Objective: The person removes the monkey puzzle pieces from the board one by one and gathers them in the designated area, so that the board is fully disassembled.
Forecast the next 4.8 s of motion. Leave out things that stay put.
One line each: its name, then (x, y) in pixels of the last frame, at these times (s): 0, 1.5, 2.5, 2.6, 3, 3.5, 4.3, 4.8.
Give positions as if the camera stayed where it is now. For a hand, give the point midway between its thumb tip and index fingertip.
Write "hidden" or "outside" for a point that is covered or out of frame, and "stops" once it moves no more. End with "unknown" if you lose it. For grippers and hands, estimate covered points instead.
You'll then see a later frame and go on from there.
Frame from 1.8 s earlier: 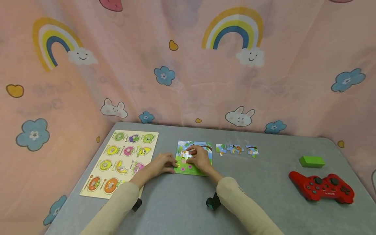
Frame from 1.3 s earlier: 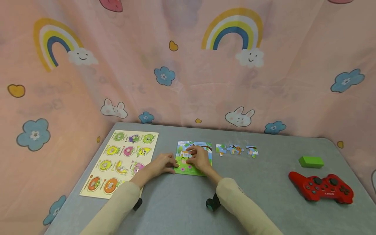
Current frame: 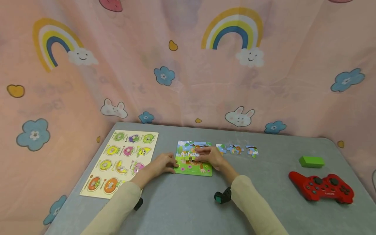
puzzle piece with white house: (191, 156) (218, 158) (223, 161) stops
right hand: (199, 154) (225, 157) (230, 160) (230, 160) (231, 159) (229, 158) (212, 152) (204, 153)

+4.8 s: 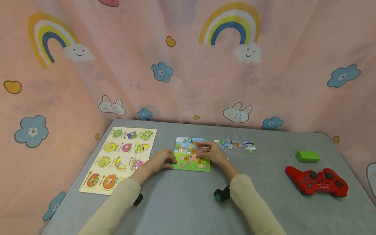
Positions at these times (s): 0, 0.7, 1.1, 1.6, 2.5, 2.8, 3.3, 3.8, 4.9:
puzzle piece with monkey face: (193, 154) (194, 154) (193, 152) (193, 154) (205, 152) (213, 152) (228, 154) (237, 156) (236, 158)
right hand: (202, 149) (200, 152) (200, 151) (202, 148) (215, 148) (222, 148) (238, 151) (246, 154) (247, 154)

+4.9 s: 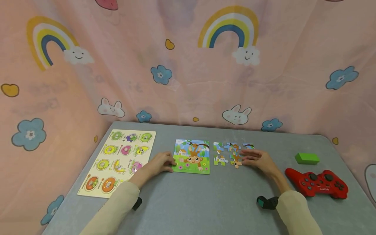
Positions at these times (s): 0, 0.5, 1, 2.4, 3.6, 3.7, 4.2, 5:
right hand: (247, 155) (239, 155) (228, 154) (209, 158) (208, 158) (208, 158) (209, 158) (209, 155)

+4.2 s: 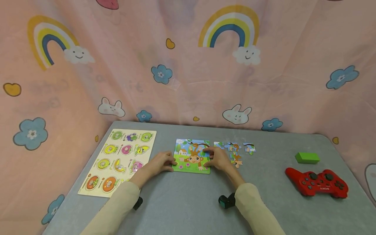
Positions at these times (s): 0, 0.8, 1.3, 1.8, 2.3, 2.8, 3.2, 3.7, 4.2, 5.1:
puzzle piece with monkey ear and bushes: (204, 155) (203, 154) (203, 154) (208, 153) (218, 155) (228, 156) (241, 157) (251, 159) stops
right hand: (209, 158) (209, 154) (213, 151) (218, 152) (226, 155) (237, 155) (251, 156) (259, 158) (260, 159) (255, 153)

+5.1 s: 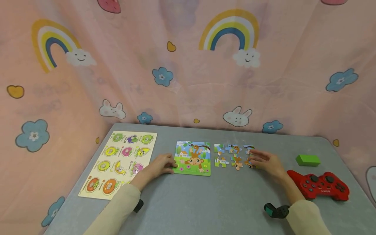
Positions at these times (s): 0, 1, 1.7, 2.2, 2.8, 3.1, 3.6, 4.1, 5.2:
right hand: (255, 155) (214, 159) (190, 161) (189, 164) (188, 164) (187, 164) (190, 165) (189, 164) (198, 163)

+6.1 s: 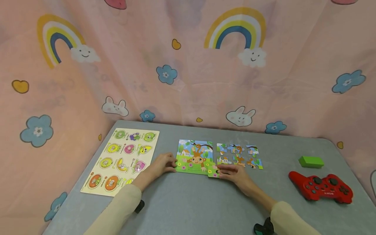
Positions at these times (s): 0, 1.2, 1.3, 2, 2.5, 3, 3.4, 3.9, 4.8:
green puzzle piece with pink flowers: (214, 171) (224, 175) stops
right hand: (222, 169) (232, 173) (232, 173) (233, 166) (214, 157) (207, 160) (202, 164) (201, 165) (208, 161)

